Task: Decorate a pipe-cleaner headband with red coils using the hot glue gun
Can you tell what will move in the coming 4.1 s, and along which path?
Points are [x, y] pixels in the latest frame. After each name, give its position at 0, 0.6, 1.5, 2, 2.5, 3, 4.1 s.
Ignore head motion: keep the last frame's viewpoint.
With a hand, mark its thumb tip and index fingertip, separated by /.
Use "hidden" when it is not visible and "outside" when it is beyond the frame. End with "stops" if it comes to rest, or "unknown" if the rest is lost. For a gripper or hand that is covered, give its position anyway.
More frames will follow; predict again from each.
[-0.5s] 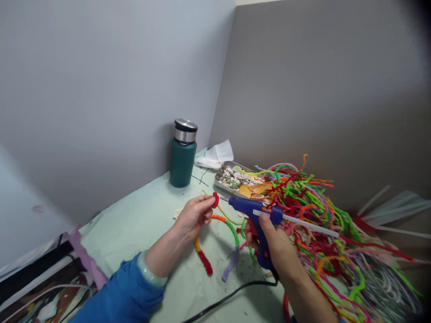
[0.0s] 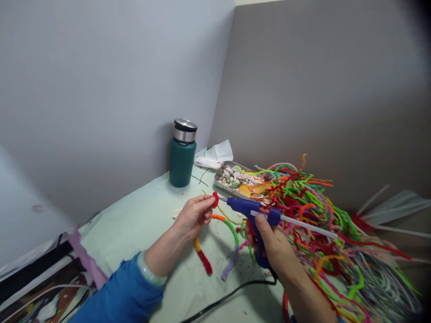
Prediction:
right hand: [255, 214]/[249, 237] [254, 216]/[249, 238] [254, 215]/[251, 238] [254, 216]/[242, 224] [255, 213]/[241, 223] [255, 213]/[241, 220] [253, 217]/[248, 236]

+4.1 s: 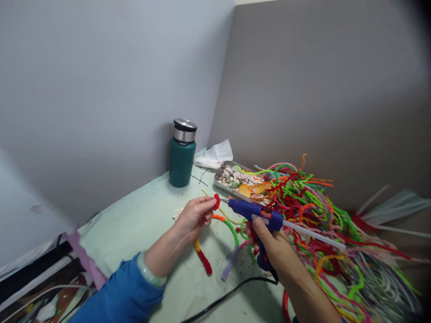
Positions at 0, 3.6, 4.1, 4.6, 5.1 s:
red pipe-cleaner coil: [216, 202] [251, 213] [216, 200] stops
left hand: [218, 201]/[217, 204] [252, 213]/[251, 215] [219, 199]/[217, 203] stops

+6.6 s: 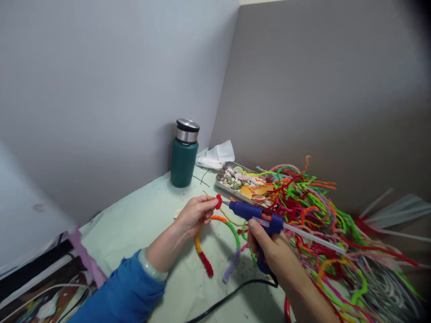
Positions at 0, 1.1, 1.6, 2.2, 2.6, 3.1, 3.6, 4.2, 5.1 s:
blue hot glue gun: [260, 220] [259, 220] [261, 218] [257, 218] [258, 210] [257, 211] [258, 214] [256, 216] [255, 218]
right hand: [250, 219]/[255, 247] [249, 220]/[254, 247] [253, 220]/[243, 228] [260, 211]/[249, 212] [260, 214]/[245, 208] [263, 212]/[245, 210] [260, 214]/[244, 225] [256, 216]/[245, 235] [243, 227]/[242, 230]

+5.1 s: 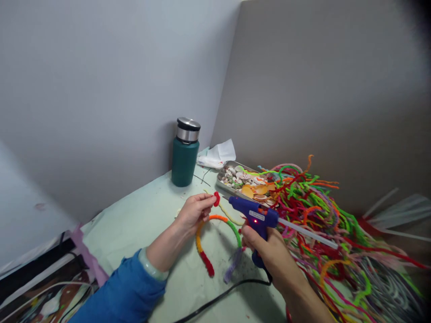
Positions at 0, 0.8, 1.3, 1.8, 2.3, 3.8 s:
right hand: [244, 227]/[243, 229] [249, 221]/[241, 233] [247, 222]/[249, 243] stops

